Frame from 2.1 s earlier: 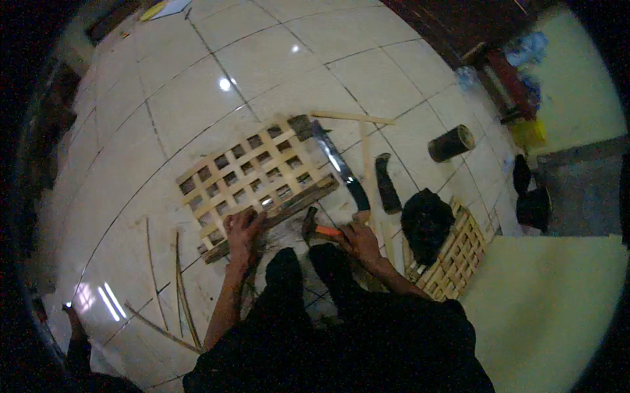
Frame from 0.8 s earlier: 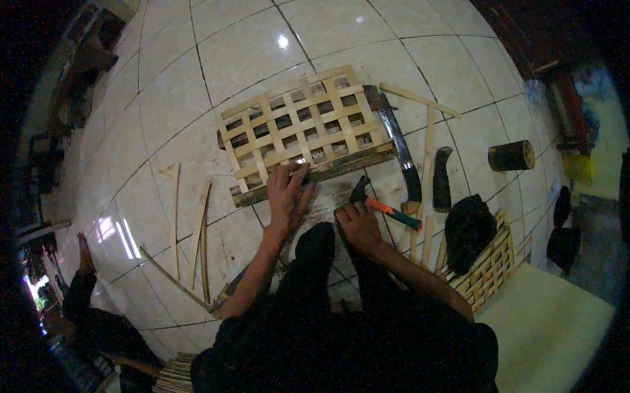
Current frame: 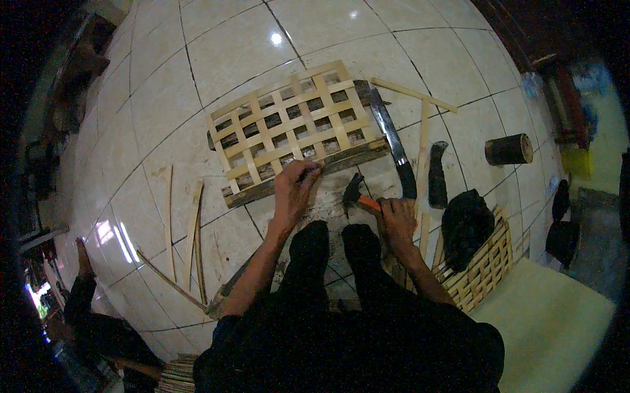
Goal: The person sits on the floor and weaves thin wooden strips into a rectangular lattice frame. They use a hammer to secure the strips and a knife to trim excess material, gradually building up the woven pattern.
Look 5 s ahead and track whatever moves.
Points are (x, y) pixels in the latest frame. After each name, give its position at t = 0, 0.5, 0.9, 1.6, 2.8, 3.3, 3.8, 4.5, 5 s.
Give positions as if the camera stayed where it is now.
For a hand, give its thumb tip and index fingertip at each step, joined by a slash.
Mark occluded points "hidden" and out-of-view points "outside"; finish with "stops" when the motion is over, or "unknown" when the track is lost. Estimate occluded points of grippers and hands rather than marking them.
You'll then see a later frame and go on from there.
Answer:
claw hammer with orange handle: (369, 203) (373, 200) (371, 192) (361, 182) (372, 183) (360, 184) (395, 194) (380, 191) (384, 191)
left hand: (316, 173)/(315, 166) (320, 167)/(319, 158) (324, 167)/(322, 160) (326, 167)/(324, 161) (313, 168)/(311, 144) (312, 165)/(308, 141) (341, 218)/(344, 205) (338, 214)/(339, 204) (347, 215)/(347, 202)
right hand: (379, 213)/(383, 200) (379, 212)/(382, 202) (374, 205)/(374, 194) (360, 194)/(363, 189) (357, 194)/(362, 181) (363, 196)/(367, 192) (393, 208)/(395, 201) (381, 203)/(380, 205) (380, 205)/(381, 206)

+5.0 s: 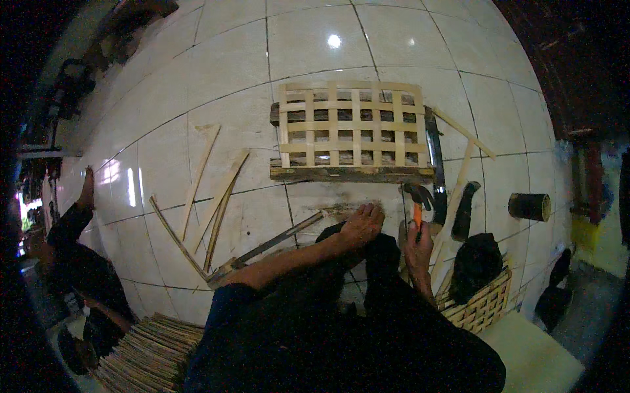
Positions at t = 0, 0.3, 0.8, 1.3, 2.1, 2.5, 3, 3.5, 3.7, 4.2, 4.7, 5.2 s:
claw hammer with orange handle: (417, 211) (406, 211) (397, 206) (394, 196) (385, 189) (365, 191) (357, 194) (361, 187) (354, 191) (354, 187) (363, 211) (396, 225)
left hand: (374, 225)/(378, 213) (388, 228)/(388, 220) (382, 214)/(378, 202) (375, 209)/(376, 203) (330, 177)/(328, 170) (332, 176)/(330, 170) (332, 177)/(331, 169) (313, 153)/(307, 130) (316, 149)/(310, 124) (317, 148)/(310, 124) (318, 154)/(310, 130) (320, 173)/(324, 154)
right hand: (412, 222)/(410, 224) (396, 224)/(396, 219) (386, 219)/(390, 214) (383, 210)/(383, 208) (375, 205)/(375, 202) (367, 208)/(370, 191) (360, 209)/(366, 198) (366, 204)/(371, 199) (361, 206)/(365, 198) (365, 203)/(369, 199) (367, 219)/(374, 210) (439, 225)/(450, 216)

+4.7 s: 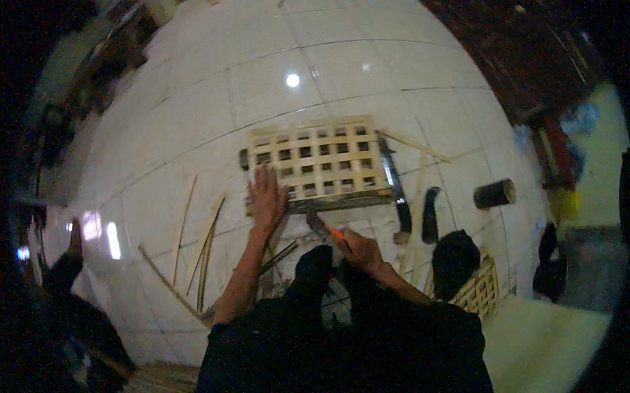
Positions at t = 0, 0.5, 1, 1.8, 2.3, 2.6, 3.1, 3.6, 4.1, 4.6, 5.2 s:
claw hammer with orange handle: (334, 233) (366, 241) (366, 241) (360, 239) (377, 221) (319, 201) (316, 184) (365, 198) (360, 199) (302, 219) (409, 228)
short curved knife with thick dark handle: (430, 215) (433, 212) (426, 222) (288, 189) (298, 202) (289, 202) (295, 193) (265, 193) (282, 197) (292, 192) (278, 225)
left hand: (288, 189)/(279, 168) (293, 206)/(294, 188) (349, 242)/(352, 206) (306, 199)/(293, 177) (310, 209)/(301, 186) (308, 205)/(298, 179) (307, 204)/(303, 179) (284, 199)/(276, 183) (300, 206)/(292, 184) (295, 206)/(293, 188) (284, 237)/(284, 215)
right hand: (341, 240)/(345, 232) (410, 236)/(418, 225) (421, 237)/(433, 217) (371, 251)/(376, 243) (371, 234)/(380, 224) (341, 213)/(345, 200) (338, 210)/(349, 197) (367, 221)/(379, 205) (362, 221)/(374, 206) (328, 230)/(334, 220) (406, 245)/(412, 241)

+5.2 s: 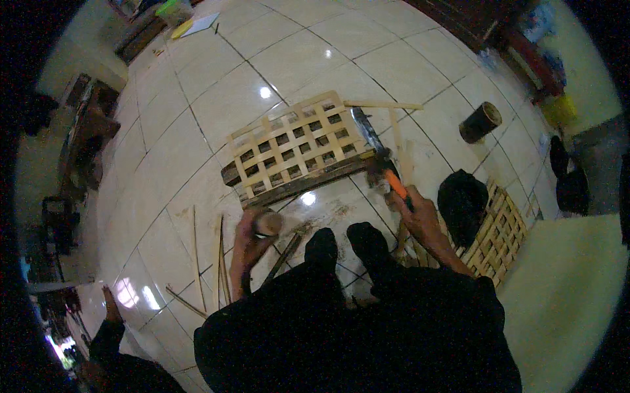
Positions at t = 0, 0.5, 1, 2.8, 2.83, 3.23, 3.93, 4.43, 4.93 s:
claw hammer with orange handle: (393, 182) (418, 198) (421, 202) stops
woven wooden lattice panel: (295, 146) (295, 146) (295, 146) (294, 168) (294, 168) (290, 166) stops
long straight machete: (372, 139) (372, 139) (372, 139) (380, 212) (381, 213) (376, 204) stops
short curved knife with thick dark handle: (267, 224) (302, 233) (364, 194) (410, 151) stops
left hand: (278, 233)/(270, 213) (306, 236)/(310, 223) (344, 202)/(342, 178) (326, 196)/(326, 178) stops
right hand: (398, 200)/(404, 194) (423, 216)/(428, 208) (370, 204)/(373, 182) (396, 241)/(396, 231) (396, 240)/(396, 230) (396, 234)/(397, 221) (387, 244)/(386, 232) stops

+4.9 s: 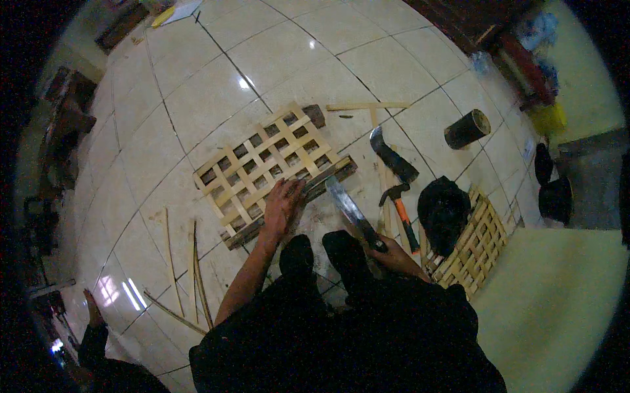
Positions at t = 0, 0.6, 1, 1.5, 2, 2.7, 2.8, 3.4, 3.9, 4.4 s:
long straight machete: (355, 213) (343, 218) (350, 222) (342, 217) (358, 230) (342, 208) (337, 201) (363, 205) (351, 179) (352, 192)
left hand: (301, 199)/(302, 182) (265, 226)/(259, 206) (266, 223)/(258, 203) (292, 202)/(292, 183) (294, 205)/(291, 183) (316, 206)/(299, 175) (315, 207)/(298, 176) (319, 207)/(302, 175) (321, 206)/(319, 177) (321, 206)/(320, 175)
right hand: (368, 252)/(367, 238) (363, 254)/(360, 237) (374, 257)/(376, 241) (360, 251)/(361, 234) (376, 257)/(378, 240) (347, 230)/(349, 223) (346, 231)/(348, 223) (366, 229)/(368, 226) (355, 213)/(356, 214) (357, 218)/(363, 216)

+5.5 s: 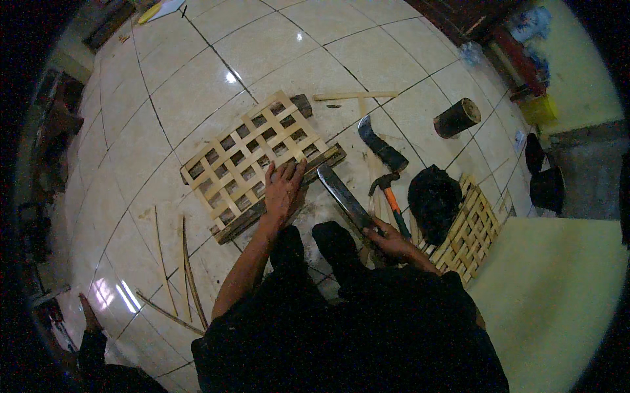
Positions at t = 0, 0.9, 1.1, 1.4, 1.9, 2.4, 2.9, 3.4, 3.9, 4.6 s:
woven wooden lattice panel: (255, 162) (255, 162) (255, 162) (255, 162) (255, 162) (255, 162) (248, 154) (255, 159) (216, 110) (256, 176)
long straight machete: (346, 200) (342, 203) (329, 212) (329, 209) (313, 216) (304, 216) (302, 219) (296, 224) (367, 210) (366, 216)
left hand: (301, 185)/(302, 159) (298, 187)/(298, 160) (268, 204)/(254, 175) (247, 230)/(233, 204) (249, 228)/(235, 203) (243, 224)/(231, 199) (219, 210)/(216, 197) (237, 226)/(224, 195) (162, 197)/(161, 179) (195, 176)/(195, 176)
right hand: (364, 232)/(367, 215) (362, 232)/(363, 219) (352, 239)/(352, 229) (349, 241)/(350, 225) (342, 247)/(338, 227) (341, 243)/(335, 224) (335, 243)/(328, 227) (326, 246)/(319, 228) (385, 242)/(388, 228) (393, 208)/(398, 203)

